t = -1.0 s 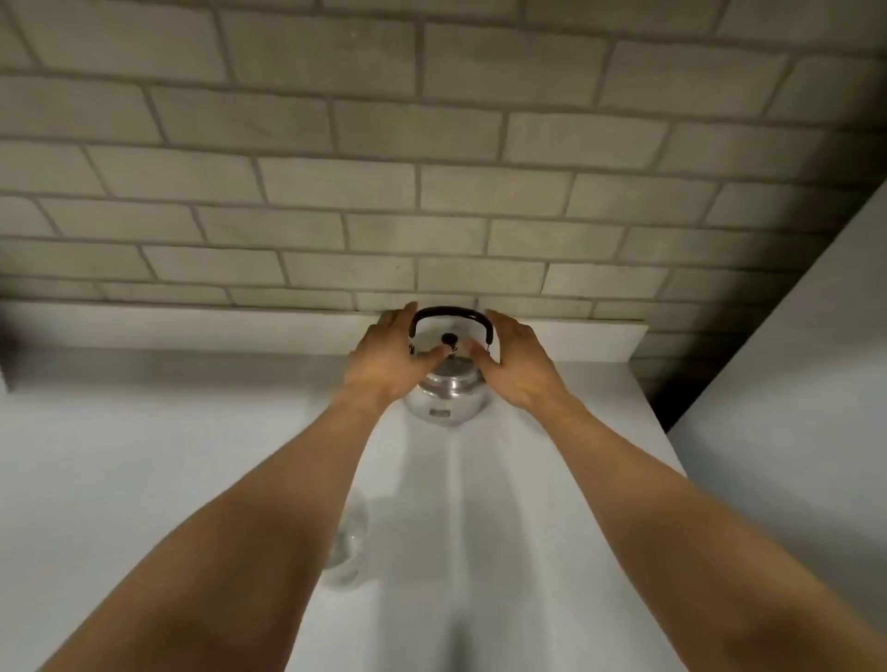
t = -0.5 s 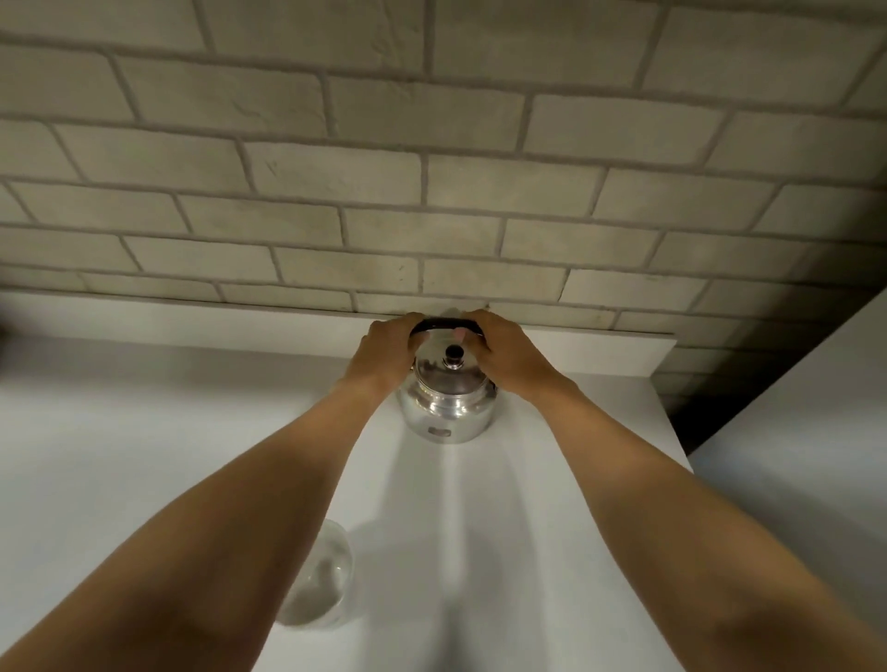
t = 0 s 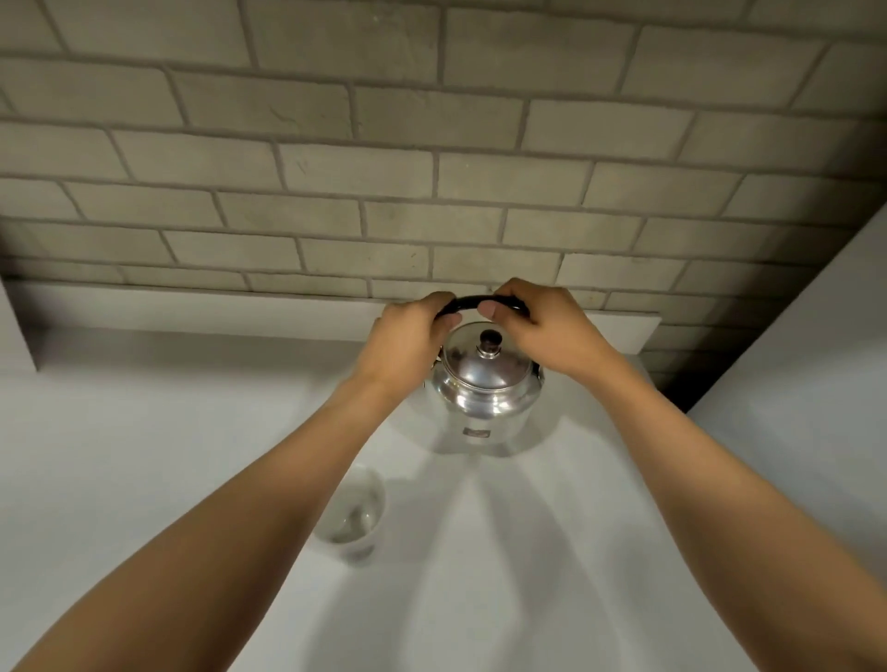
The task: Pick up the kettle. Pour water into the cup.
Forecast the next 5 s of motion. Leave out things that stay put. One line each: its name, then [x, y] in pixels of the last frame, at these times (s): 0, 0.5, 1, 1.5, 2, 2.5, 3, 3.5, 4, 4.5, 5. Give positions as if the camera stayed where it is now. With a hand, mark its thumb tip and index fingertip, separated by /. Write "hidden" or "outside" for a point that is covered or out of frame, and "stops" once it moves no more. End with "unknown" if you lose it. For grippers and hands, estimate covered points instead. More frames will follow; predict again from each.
silver kettle with black handle: [484, 384] [519, 466] [517, 538] [495, 534] [499, 524] [512, 513] [525, 498] [520, 497] [515, 494] [510, 494] [508, 496]
left hand: [453, 315]/[454, 308] [507, 494]/[485, 423] [510, 561]/[491, 483] [472, 545]/[446, 470] [470, 530]/[441, 460] [475, 527]/[446, 457] [481, 508]/[449, 444] [473, 513]/[442, 449] [466, 513]/[436, 452] [462, 515]/[431, 451] [461, 519]/[431, 456]
right hand: [485, 300]/[490, 312] [520, 365]/[532, 376] [493, 437]/[510, 441] [395, 446]/[402, 425] [356, 451]/[369, 437] [340, 456]/[361, 439] [337, 443]/[359, 425] [329, 453]/[351, 437] [326, 453]/[353, 436] [319, 457]/[351, 434] [317, 459]/[351, 435]

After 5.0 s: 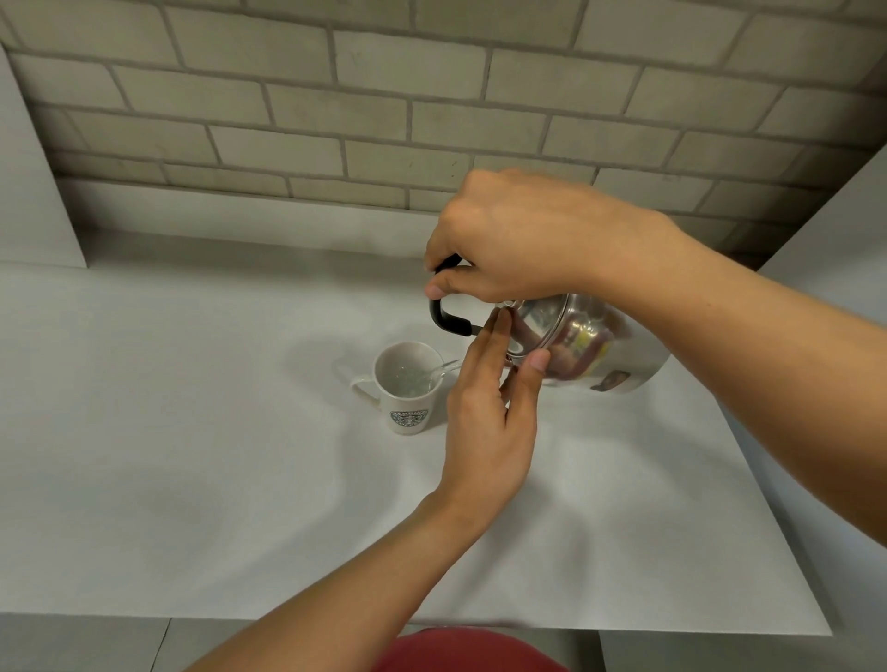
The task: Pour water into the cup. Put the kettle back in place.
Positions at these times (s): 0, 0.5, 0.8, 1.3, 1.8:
silver kettle with black handle: [577, 327] [558, 348] [552, 358] [557, 361] [526, 281]
left hand: [534, 348]/[501, 307] [531, 364]/[507, 314] [513, 352]/[505, 346] [529, 294]/[545, 261] [500, 225]/[509, 206]
right hand: [422, 286]/[441, 278] [466, 270]/[465, 261] [530, 263]/[526, 244] [568, 286]/[561, 268] [580, 244]/[564, 224]

